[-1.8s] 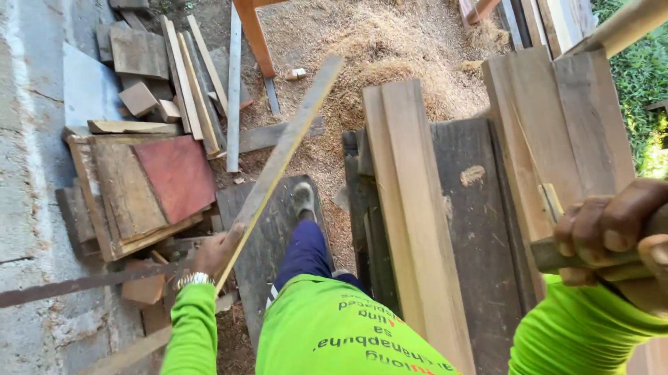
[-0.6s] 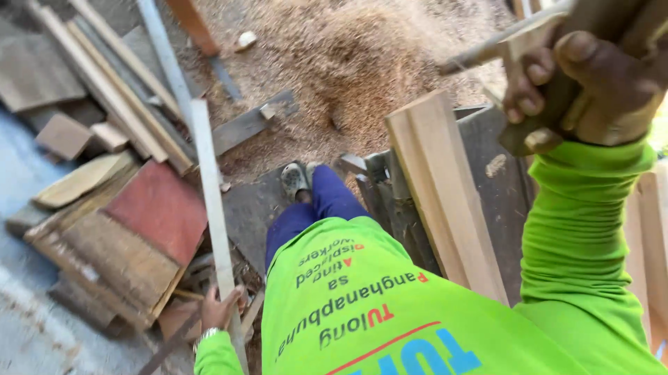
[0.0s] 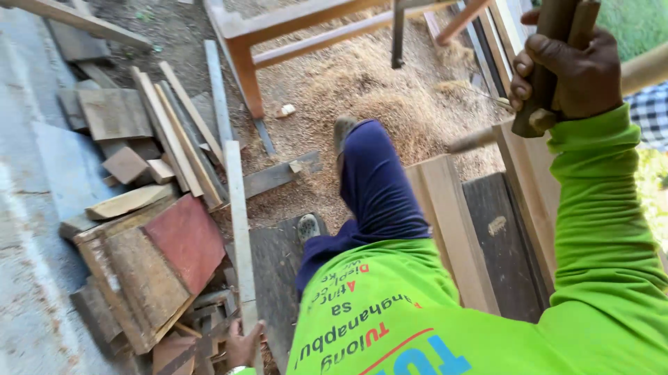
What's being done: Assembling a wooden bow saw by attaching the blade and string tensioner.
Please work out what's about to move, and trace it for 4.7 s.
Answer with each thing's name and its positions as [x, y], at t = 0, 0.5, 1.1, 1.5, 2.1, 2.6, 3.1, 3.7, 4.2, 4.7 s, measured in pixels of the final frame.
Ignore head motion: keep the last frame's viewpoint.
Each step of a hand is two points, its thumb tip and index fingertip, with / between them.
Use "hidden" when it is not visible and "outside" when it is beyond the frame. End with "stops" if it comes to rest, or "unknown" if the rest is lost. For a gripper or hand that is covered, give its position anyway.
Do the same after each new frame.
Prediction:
wooden bow saw: [543, 36] [572, 46] [647, 29] [572, 62] [442, 96] [336, 123] [301, 157] [335, 149] [400, 135] [440, 130]
long notched wooden slat: [246, 292] [246, 241] [426, 200] [473, 126] [371, 136] [271, 180] [239, 196] [282, 195] [352, 184] [382, 202]
metal file with wooden handle: [583, 21] [655, 77] outside [621, 100] [551, 136] [512, 156] hidden hidden [498, 142] [527, 128]
left hand: [261, 318]/[254, 316] [267, 260]/[251, 258] [448, 209]/[408, 176] [497, 171]/[463, 168] [375, 176]/[369, 171] [260, 219]/[276, 222] [230, 243]/[246, 244] [281, 243]/[293, 238] [355, 230]/[363, 234] [375, 231]/[384, 237]
right hand: [535, 38]/[534, 31] [605, 99]/[594, 85] [658, 95]/[649, 86] [556, 150]/[554, 100] [400, 214]/[392, 175] [490, 166]/[492, 159] [405, 175]/[412, 159] [475, 164]/[465, 148] [477, 147]/[473, 148] [515, 121]/[511, 120]

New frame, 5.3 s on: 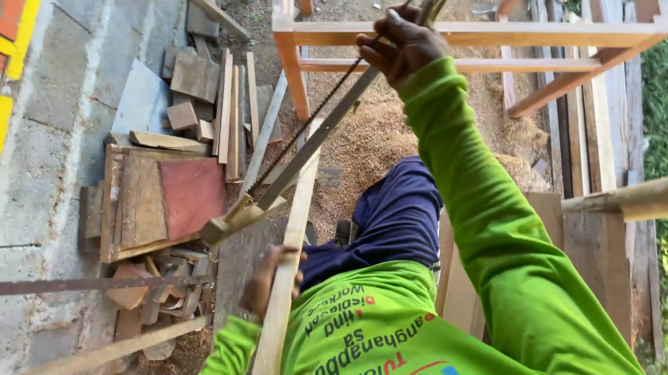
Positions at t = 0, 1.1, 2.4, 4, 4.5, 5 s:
wooden bow saw: [329, 125] [408, 101] [528, 85] [499, 55] [489, 135] [459, 154]
long notched wooden slat: [293, 234] [337, 224] [415, 159] [571, 162] [514, 175] [453, 205]
metal file with wooden handle: [402, 12] [483, 41] hidden [604, 139] [561, 236] [517, 300]
left hand: [259, 250]/[291, 250] [328, 276]/[336, 246] [474, 47]/[473, 34] [468, 45]/[462, 25] [450, 135]/[437, 137] [414, 217]/[406, 217]
right hand: [394, 13]/[394, 10] [448, 40]/[445, 32] [536, 23]/[515, 8] [580, 157]/[557, 154] [544, 250]/[522, 233] [510, 318]/[494, 293]

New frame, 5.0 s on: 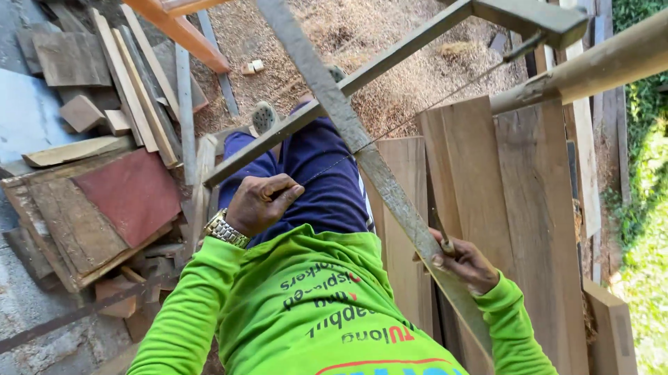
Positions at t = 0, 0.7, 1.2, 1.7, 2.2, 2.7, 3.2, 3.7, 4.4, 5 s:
wooden bow saw: [334, 96] [337, 117] [340, 113] [347, 109] [291, 113] [318, 78] [311, 87] [314, 79] [338, 68] [384, 59]
long notched wooden slat: [362, 148] [375, 177] [376, 173] [380, 136] [361, 131] [350, 141] [358, 154] [345, 150] [338, 145] [372, 127]
metal file with wooden handle: [443, 234] [433, 253] [407, 199] [413, 159] [400, 149] [387, 168] [446, 199] [538, 245] [543, 259] [540, 283]
left hand: [301, 190]/[295, 190] [329, 203]/[328, 199] [331, 199]/[332, 195] [314, 175]/[326, 161] [286, 184]/[295, 172] [343, 137]/[344, 124] [347, 154]/[347, 145] [339, 140]/[338, 149] [324, 129]/[326, 138] [365, 111]/[363, 124]
right hand: [435, 257]/[422, 232] [424, 263]/[418, 257] [397, 213]/[402, 196] [397, 182]/[400, 149] [387, 170]/[386, 143] [380, 182]/[378, 158] [444, 202]/[445, 195] [535, 232]/[552, 237] [541, 258]/[562, 265] [548, 281]/[568, 286]

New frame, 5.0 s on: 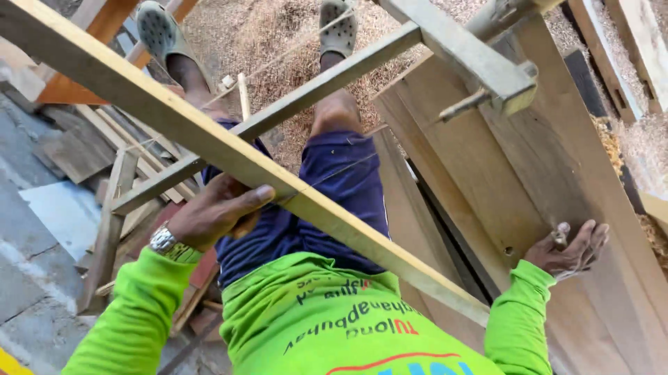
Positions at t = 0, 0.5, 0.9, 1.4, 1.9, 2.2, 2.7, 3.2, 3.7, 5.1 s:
wooden bow saw: [266, 118] [268, 92] [272, 80] [84, 208] [200, 90] [222, 122] [212, 131] [192, 140] [202, 134] [191, 137]
long notched wooden slat: [287, 193] [270, 176] [259, 175] [138, 298] [220, 185] [266, 164] [272, 163] [270, 157] stops
metal file with wooden handle: [556, 231] [504, 359] [517, 352] [494, 284] [527, 314] [536, 246] [315, 207] [304, 207] [303, 204] [310, 205]
left hand: [268, 188]/[279, 190] [242, 175]/[246, 175] [231, 174]/[234, 153] [225, 186]/[232, 178] [228, 183]/[233, 183] [252, 161]/[263, 167] [260, 155]/[269, 169] [257, 160]/[255, 167] [260, 163]/[259, 178] [254, 177]/[254, 168]
right hand: [564, 229]/[589, 226] [500, 345]/[521, 353] [486, 311]/[508, 327] [496, 256]/[516, 277] [529, 290]/[542, 299] [546, 252]/[543, 241] [326, 219]/[319, 187] [326, 220]/[320, 185] [321, 217]/[317, 182] [323, 221]/[325, 185]

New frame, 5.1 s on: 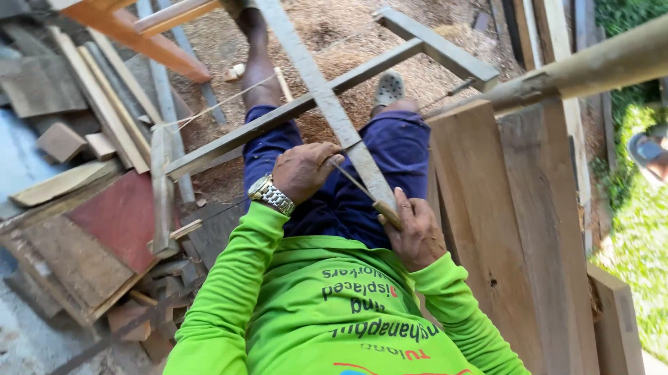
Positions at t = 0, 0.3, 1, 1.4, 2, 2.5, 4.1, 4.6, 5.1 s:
wooden bow saw: [297, 106] [297, 106] [285, 82] [263, 97] [163, 169] [132, 250] hidden hidden hidden
long notched wooden slat: [353, 146] [356, 142] [391, 106] [377, 98] [244, 185] [166, 255] [179, 358] outside outside
metal file with wooden handle: [375, 202] [379, 199] [435, 165] [441, 158] [320, 220] [211, 266] outside outside outside
left hand: [341, 160]/[340, 153] [205, 155]/[181, 145] [166, 210]/[151, 201] [178, 245]/[174, 240] [114, 326]/[101, 311] [167, 358]/[166, 346] unknown
right hand: [381, 220]/[397, 187] [384, 218]/[395, 189] [436, 184]/[443, 159] [449, 179]/[456, 148] [320, 244]/[320, 224] [231, 291]/[225, 267] outside outside outside

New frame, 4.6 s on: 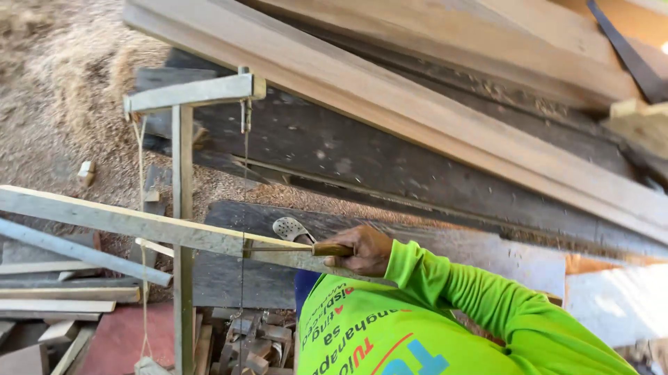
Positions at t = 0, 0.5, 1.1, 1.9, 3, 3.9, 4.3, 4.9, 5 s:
wooden bow saw: hidden hidden [482, 96] [505, 102] [496, 101] [527, 90] [529, 88] [534, 88] [534, 89]
long notched wooden slat: [240, 245] [386, 211] [521, 156] [528, 158] [518, 165] [529, 163] [529, 161] [530, 161] [537, 161]
metal file with wooden handle: [311, 249] [442, 251] [552, 206] [556, 210] [545, 212] [555, 206] [555, 204] [553, 202] [563, 203]
right hand: [328, 264]/[315, 252] [444, 275]/[436, 256] [539, 223]/[532, 213] [546, 221]/[539, 214] [532, 223]/[526, 219] [548, 217]/[541, 212] [546, 215]/[539, 211] [546, 216]/[542, 212] [552, 215]/[547, 211]

